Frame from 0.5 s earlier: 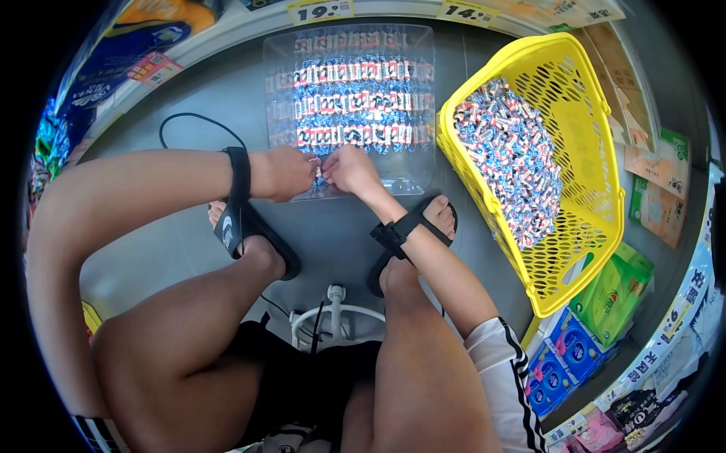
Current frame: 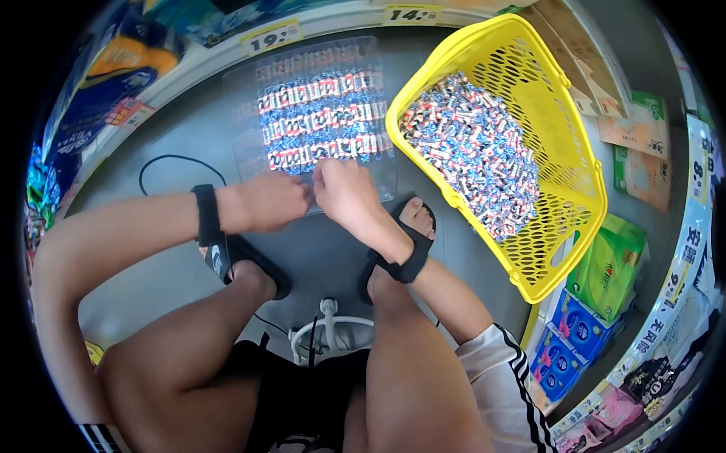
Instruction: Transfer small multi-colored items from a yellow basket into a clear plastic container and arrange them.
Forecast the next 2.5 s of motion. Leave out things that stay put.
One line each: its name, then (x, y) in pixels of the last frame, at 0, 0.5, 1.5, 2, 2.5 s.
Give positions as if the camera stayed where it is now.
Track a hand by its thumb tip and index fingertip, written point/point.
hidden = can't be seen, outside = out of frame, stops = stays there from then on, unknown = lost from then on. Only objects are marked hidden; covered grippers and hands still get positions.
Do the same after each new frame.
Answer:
blue and white wrapped candy: hidden hidden (517, 141) (480, 135) (474, 145)
left hand: (283, 209)/(292, 200) (389, 232)/(404, 218) (483, 149)/(483, 145) (450, 144)/(447, 140) (468, 136)/(479, 136)
right hand: (321, 179)/(322, 176) (451, 197)/(455, 196) (520, 145)/(518, 141) (469, 143)/(469, 129) (466, 150)/(474, 135)

